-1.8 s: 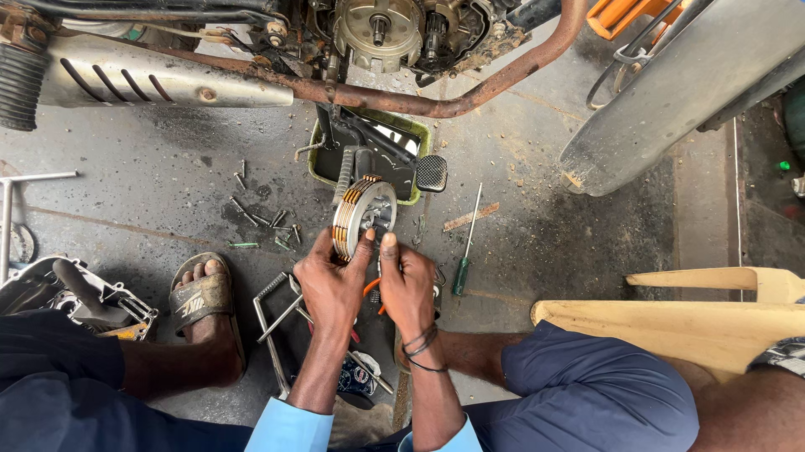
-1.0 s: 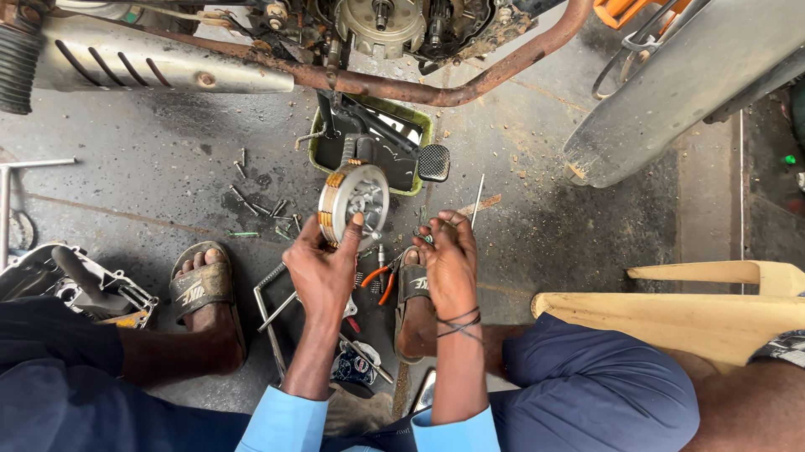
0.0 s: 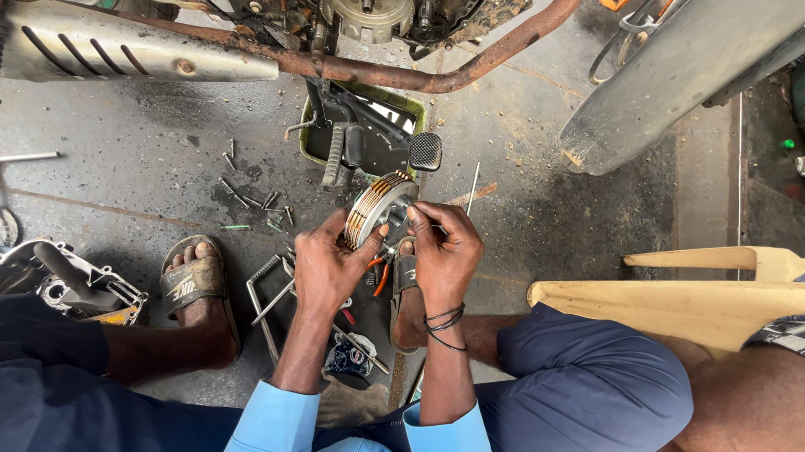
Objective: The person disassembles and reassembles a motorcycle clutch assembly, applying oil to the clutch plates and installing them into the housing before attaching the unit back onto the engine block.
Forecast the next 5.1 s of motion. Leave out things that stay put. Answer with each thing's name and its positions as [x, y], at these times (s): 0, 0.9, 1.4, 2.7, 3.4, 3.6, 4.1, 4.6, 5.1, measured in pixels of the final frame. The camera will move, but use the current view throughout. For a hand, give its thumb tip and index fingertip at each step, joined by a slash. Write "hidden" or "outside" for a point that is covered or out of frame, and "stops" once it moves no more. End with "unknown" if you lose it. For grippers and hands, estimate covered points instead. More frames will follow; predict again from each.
right hand: [412, 212]/[415, 202] [415, 208]/[419, 198] [418, 206]/[412, 223] [413, 210]/[418, 219] [426, 202]/[421, 220] [424, 200]/[416, 228] [437, 202]/[416, 235] [425, 197]/[412, 231] [421, 207]/[409, 224]

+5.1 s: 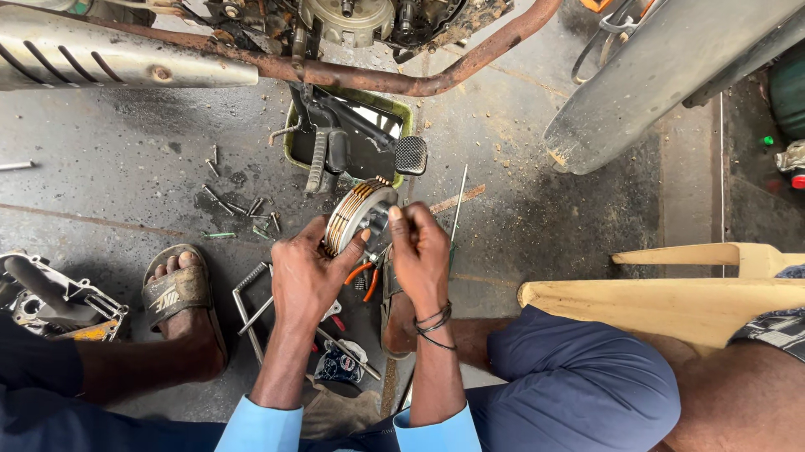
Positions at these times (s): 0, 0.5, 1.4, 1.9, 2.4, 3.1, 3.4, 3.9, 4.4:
clutch hub with stacked plates: [361, 216] [368, 231] [361, 221] [363, 225] [366, 231] [369, 230] [372, 231] [362, 213] [369, 110]
silver bolt with green-marked head: [375, 262] [373, 264] hidden hidden hidden [356, 252] hidden hidden hidden
silver bolt with green-marked head: [385, 211] [396, 224] [385, 213] [393, 219] [384, 226] [372, 236] hidden hidden hidden
left hand: [362, 237]/[342, 237] [364, 245]/[348, 233] [361, 236]/[339, 238] [363, 235]/[340, 239] [354, 239]/[336, 221] [359, 265]/[356, 245] [367, 262]/[371, 249] [318, 235]/[342, 236] [314, 111]/[344, 140]
right hand: [405, 213]/[395, 230] [411, 210]/[409, 222] [390, 213]/[396, 231] [408, 213]/[395, 226] [382, 225]/[379, 233] [380, 226]/[377, 236] [378, 228]/[376, 237] [416, 216]/[399, 240] [398, 129]/[394, 142]

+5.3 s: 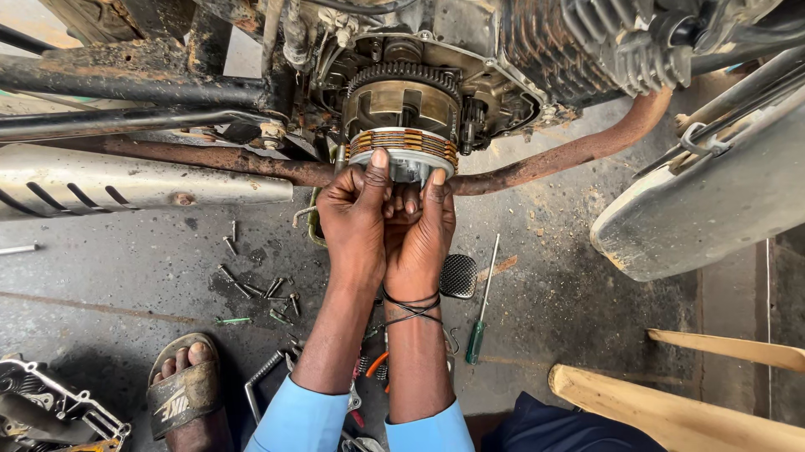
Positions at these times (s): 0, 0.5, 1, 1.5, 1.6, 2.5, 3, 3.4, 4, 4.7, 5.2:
left hand: [380, 160]/[377, 202] [375, 159]/[378, 198] [366, 156]/[378, 194] [356, 159]/[375, 184] [357, 160]/[375, 183] [361, 154]/[380, 187] [361, 153]/[375, 195] [380, 153]/[374, 201] [340, 158]/[366, 186] [377, 149]/[375, 197] [347, 152]/[373, 185]
right hand: [442, 176]/[423, 193] [438, 174]/[420, 192] [435, 174]/[420, 190] [433, 174]/[422, 194] [432, 173]/[421, 193] [444, 172]/[421, 193] [442, 170]/[414, 195] [443, 174]/[418, 199] [419, 164]/[403, 196] [438, 173]/[415, 197] [425, 161]/[407, 197]

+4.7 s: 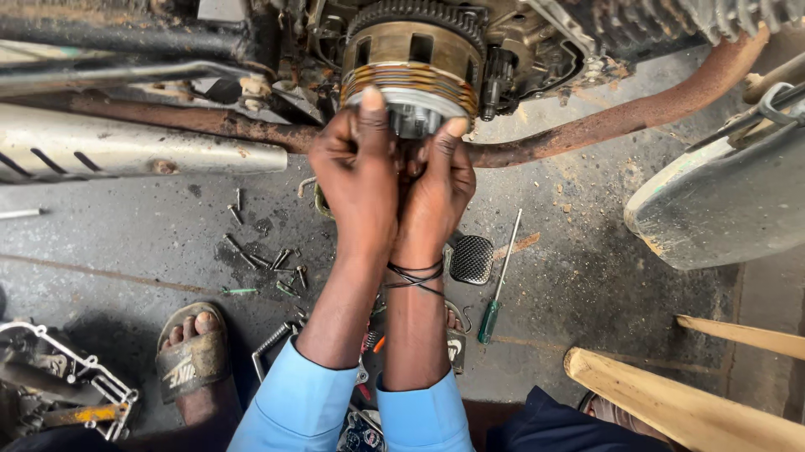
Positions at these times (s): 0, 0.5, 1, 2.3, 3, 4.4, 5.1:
clutch hub with stacked plates: [409, 99] [405, 98] [408, 99] [394, 91] stops
left hand: [379, 95]/[377, 157] [343, 98]/[375, 141] [340, 106]/[380, 138] [411, 85]/[397, 106] [397, 80]/[356, 127] [367, 87]/[343, 129] [350, 87]/[342, 132]
right hand: [455, 128]/[426, 157] [439, 113]/[415, 156] [430, 110]/[415, 155] [426, 125]/[392, 106] [443, 119]/[417, 140] [440, 113]/[409, 149] [432, 103]/[413, 143]

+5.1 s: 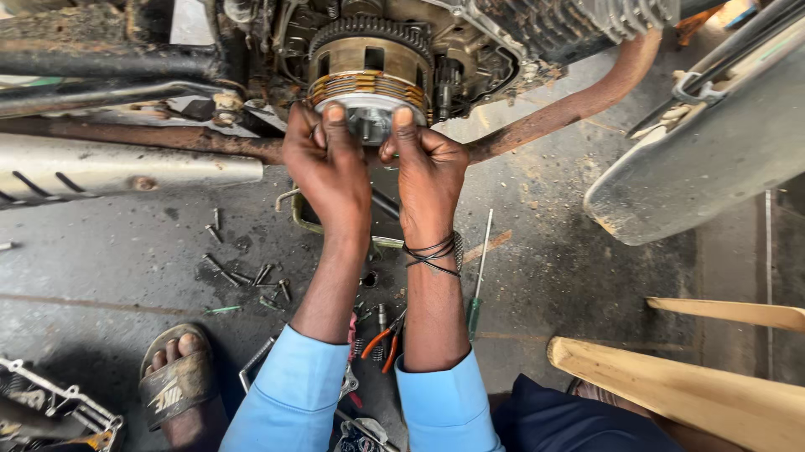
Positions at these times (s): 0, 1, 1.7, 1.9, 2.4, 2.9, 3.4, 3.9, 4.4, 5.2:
clutch hub with stacked plates: [367, 105] [366, 100] [370, 107] [373, 106] [368, 111] [369, 102] [366, 106] [363, 98] [368, 102] [386, 317]
left hand: [326, 102]/[323, 142] [365, 94]/[346, 111] [366, 100]/[327, 127] [369, 102]/[327, 133] [367, 108]/[352, 125] [333, 95]/[318, 130] [326, 111]/[325, 142] [340, 113]/[319, 122] [338, 116]/[318, 126] [290, 407]/[269, 288]
right hand: [396, 109]/[385, 146] [407, 128]/[379, 137] [412, 132]/[382, 154] [412, 129]/[385, 154] [415, 135]/[384, 136] [402, 106]/[380, 140] [383, 102]/[378, 141] [371, 116]/[384, 119] [382, 119]/[391, 133] [421, 264]/[462, 258]

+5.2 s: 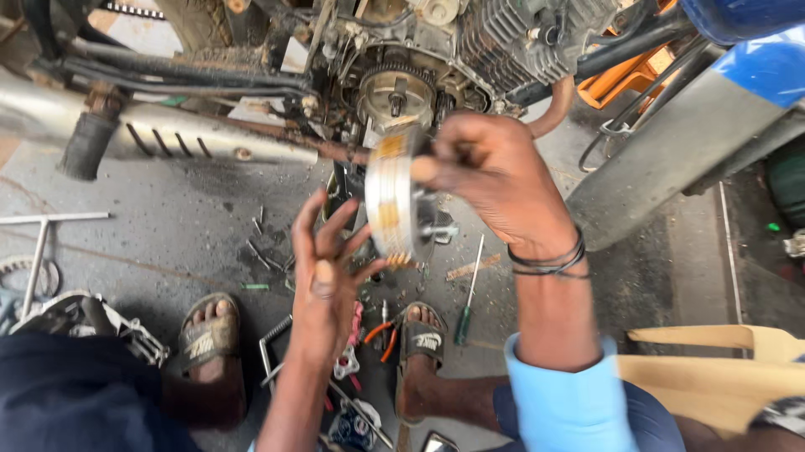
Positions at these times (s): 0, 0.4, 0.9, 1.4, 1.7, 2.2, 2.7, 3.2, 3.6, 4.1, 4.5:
clutch hub with stacked plates: [400, 198] [379, 293] [390, 282] [386, 278] [388, 275] [394, 279] [396, 279] [428, 300] [433, 308] [440, 302] [433, 311]
silver bolt with green-marked head: [439, 231] [399, 328] [405, 311] [420, 292] [426, 289] [431, 290] [432, 295] [471, 337] [472, 335] [476, 322] [470, 330]
silver bolt with green-marked head: hidden [399, 261] [404, 249] [395, 238] [401, 233] [406, 234] [408, 235] hidden hidden hidden hidden
left hand: [335, 247]/[320, 203] [286, 301]/[370, 218] [311, 305]/[373, 228] [319, 304]/[405, 242] [362, 290]/[418, 256] [368, 315]/[420, 262] [374, 325]/[418, 257] [466, 366]/[414, 226] [415, 363]/[424, 238] [429, 343]/[433, 228] [404, 349]/[430, 233]
right hand: [424, 160]/[447, 164] [406, 325]/[397, 254] [411, 362]/[408, 297] [423, 341]/[422, 267] [426, 338]/[423, 262] [431, 342]/[432, 259] [429, 343]/[430, 270] [453, 387]/[415, 247] [459, 377]/[415, 257] [462, 359]/[423, 241] [463, 370]/[415, 250]

